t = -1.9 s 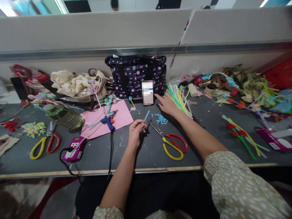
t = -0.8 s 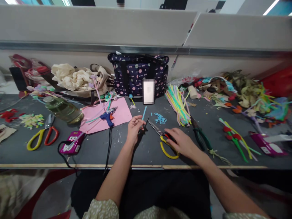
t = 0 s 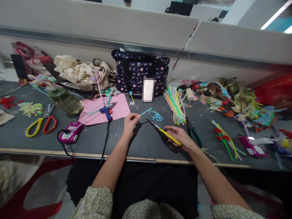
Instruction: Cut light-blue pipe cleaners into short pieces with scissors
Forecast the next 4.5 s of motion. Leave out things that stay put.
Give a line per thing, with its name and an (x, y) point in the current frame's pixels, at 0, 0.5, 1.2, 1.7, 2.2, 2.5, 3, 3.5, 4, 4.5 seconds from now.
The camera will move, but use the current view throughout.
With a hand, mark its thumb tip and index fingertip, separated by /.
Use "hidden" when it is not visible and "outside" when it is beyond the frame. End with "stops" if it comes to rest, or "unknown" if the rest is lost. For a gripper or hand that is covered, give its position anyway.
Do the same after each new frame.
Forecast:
scissors with red and yellow handles: (164, 133) (176, 131) (173, 133) (170, 133) (171, 133) (170, 132) (170, 132) (168, 130) (166, 130) (165, 133)
light-blue pipe cleaners: (145, 113) (145, 113) (147, 114) (149, 118) (151, 118) (151, 118) (151, 118) (150, 119) (149, 120) (147, 122)
left hand: (141, 115)/(139, 117) (141, 115)/(139, 118) (143, 116)/(140, 118) (146, 119)/(143, 121) (148, 120)/(144, 123) (148, 120)/(144, 123) (148, 120)/(144, 123) (147, 121)/(144, 123) (145, 122)/(144, 122) (144, 121)/(142, 121)
right hand: (165, 134)/(164, 128) (172, 139)/(169, 130) (164, 133)/(169, 137) (162, 132)/(167, 137) (160, 132)/(165, 136) (160, 131)/(166, 136) (160, 132)/(165, 136) (158, 131)/(164, 134) (156, 131)/(161, 133) (155, 132)/(160, 135)

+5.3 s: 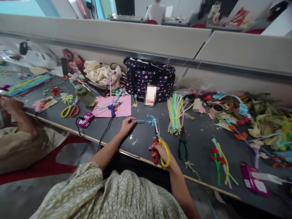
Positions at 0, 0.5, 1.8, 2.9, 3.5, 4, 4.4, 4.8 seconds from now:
scissors with red and yellow handles: (159, 145) (152, 144) (148, 138) (149, 137) (150, 137) (147, 137) (152, 139) (149, 139)
right hand: (153, 145)/(154, 139) (146, 142)/(147, 142) (142, 136)/(143, 139) (143, 134)/(146, 139) (146, 135)/(146, 137) (144, 134)/(145, 136) (146, 138)/(147, 135) (144, 141)/(144, 137)

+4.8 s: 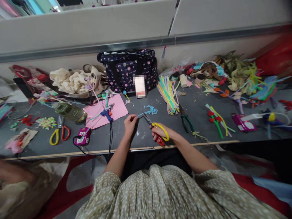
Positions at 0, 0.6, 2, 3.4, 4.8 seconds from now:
right hand: (152, 132)/(150, 128) (147, 127)/(150, 132) (146, 126)/(149, 130) (149, 128)/(149, 128) (144, 129)/(147, 133)

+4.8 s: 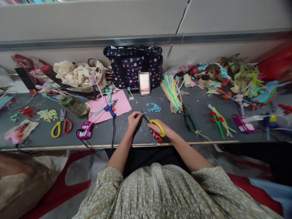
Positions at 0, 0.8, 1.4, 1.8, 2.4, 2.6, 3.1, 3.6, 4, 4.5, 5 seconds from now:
scissors with red and yellow handles: (153, 125) (155, 124) (151, 125) (161, 122) (178, 124) stops
left hand: (142, 115)/(141, 115) (142, 115)/(142, 114) (142, 115)/(143, 113) (141, 116)/(141, 113) (134, 98)/(134, 97) (133, 96)/(134, 97) (141, 99)/(141, 100) (149, 107)/(151, 105) (153, 112)/(153, 107) (152, 104)/(153, 104) (153, 104)/(155, 103)
right hand: (147, 125)/(150, 129) (149, 124)/(152, 127) (149, 125)/(149, 126) (155, 122)/(157, 125) (174, 121)/(171, 121) stops

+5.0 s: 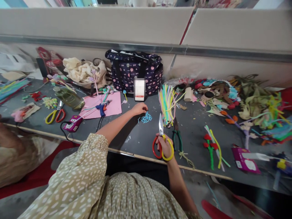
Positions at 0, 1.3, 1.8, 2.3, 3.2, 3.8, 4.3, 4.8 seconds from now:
left hand: (145, 112)/(147, 111) (153, 109)/(154, 111) (132, 111)/(132, 112) (135, 114)/(134, 113) (134, 113)/(135, 114) (136, 114)/(136, 114) (129, 110)/(130, 110) (127, 108)/(131, 107)

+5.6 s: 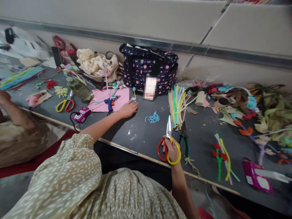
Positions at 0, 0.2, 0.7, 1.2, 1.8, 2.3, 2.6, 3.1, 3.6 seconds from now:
scissors with red and yellow handles: (169, 143) (169, 143) (168, 142) (168, 143) (168, 143) (168, 143) (164, 139) (145, 130) (142, 128)
left hand: (136, 112)/(139, 108) (135, 104)/(138, 100) (130, 102)/(134, 100) (129, 101)/(132, 99) (132, 100)/(131, 101) (135, 99)/(133, 98) (135, 99)/(132, 99) (131, 101)/(131, 100) (131, 100)/(131, 98)
right hand: (166, 138)/(164, 137) (166, 138)/(164, 137) (165, 138)/(164, 138) (165, 138)/(163, 137) (165, 138)/(163, 137) (165, 137)/(163, 137) (160, 136)/(159, 134) (149, 134)/(148, 127) (133, 101)/(134, 101)

